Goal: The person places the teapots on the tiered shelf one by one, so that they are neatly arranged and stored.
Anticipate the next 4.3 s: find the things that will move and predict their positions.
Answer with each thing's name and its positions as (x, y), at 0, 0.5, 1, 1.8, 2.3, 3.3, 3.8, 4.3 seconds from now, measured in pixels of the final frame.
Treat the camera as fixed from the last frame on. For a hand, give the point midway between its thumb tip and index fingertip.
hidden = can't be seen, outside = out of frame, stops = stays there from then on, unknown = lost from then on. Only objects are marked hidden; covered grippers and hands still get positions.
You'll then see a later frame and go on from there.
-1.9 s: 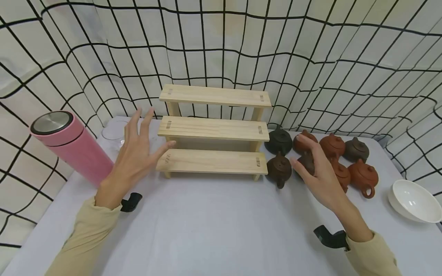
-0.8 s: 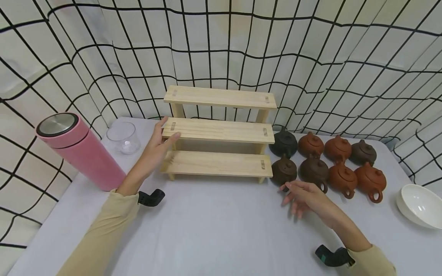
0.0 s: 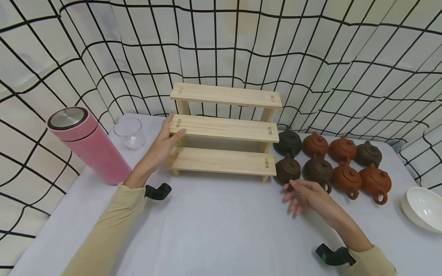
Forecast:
dark brown clay teapot: (288, 170) (289, 170) (303, 154) (232, 99) (198, 81) (192, 81) stops
right hand: (277, 185) (282, 186) (294, 175) (230, 119) (196, 95) (179, 94) (189, 95) (239, 134)

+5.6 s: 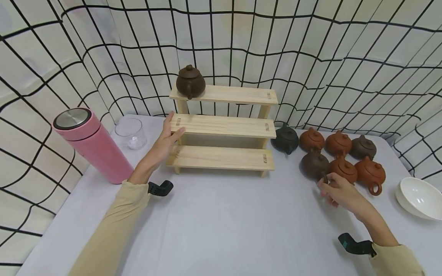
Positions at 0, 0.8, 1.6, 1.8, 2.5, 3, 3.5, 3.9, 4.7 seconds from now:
dark brown clay teapot: (314, 165) (314, 165) (308, 156) (299, 143) (237, 89) (228, 83) (222, 83) stops
right hand: (311, 183) (305, 180) (302, 175) (293, 164) (234, 106) (223, 97) (216, 96) (209, 97) (228, 103)

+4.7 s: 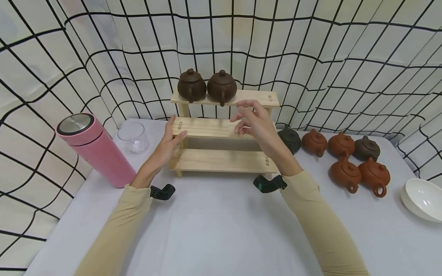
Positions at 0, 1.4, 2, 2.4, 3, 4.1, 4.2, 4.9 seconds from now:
red clay teapot: (345, 173) (345, 173) (345, 173) (345, 173) (346, 171) (268, 93) (265, 90) (257, 88)
right hand: (229, 106) (348, 187) (333, 185) (332, 183) (329, 181) (263, 108) (259, 104) (251, 97)

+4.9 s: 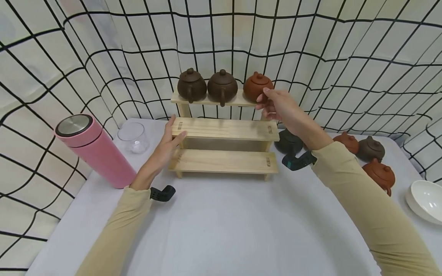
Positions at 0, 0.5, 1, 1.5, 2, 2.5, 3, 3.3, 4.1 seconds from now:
right hand: (252, 97) (260, 95) (215, 104) (207, 104) (209, 106) (227, 131) (308, 164) (363, 183) (358, 191)

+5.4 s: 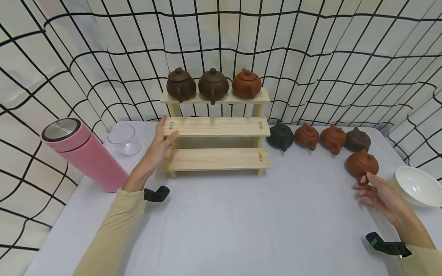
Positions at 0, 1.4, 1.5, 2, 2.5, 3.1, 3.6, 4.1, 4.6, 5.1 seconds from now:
red clay teapot: (362, 164) (248, 133) (232, 132) (200, 124) (192, 121) (188, 121) stops
right hand: (352, 177) (254, 152) (239, 150) (204, 139) (192, 135) (181, 139) (175, 140) (174, 142) (174, 143) (195, 145)

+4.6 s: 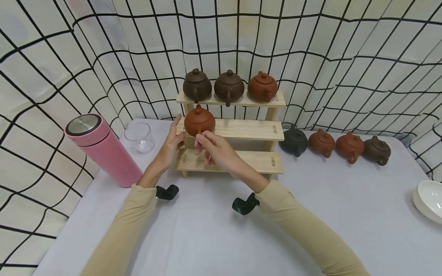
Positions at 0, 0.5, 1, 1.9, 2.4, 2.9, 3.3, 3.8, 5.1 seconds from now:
black clay teapot: (294, 141) (294, 141) (294, 141) (294, 141) (292, 140) (291, 142) (303, 131) (273, 135) (231, 124)
right hand: (189, 142) (209, 146) (281, 158) (287, 153) (281, 152) (287, 151) (303, 147) (278, 152) (226, 142)

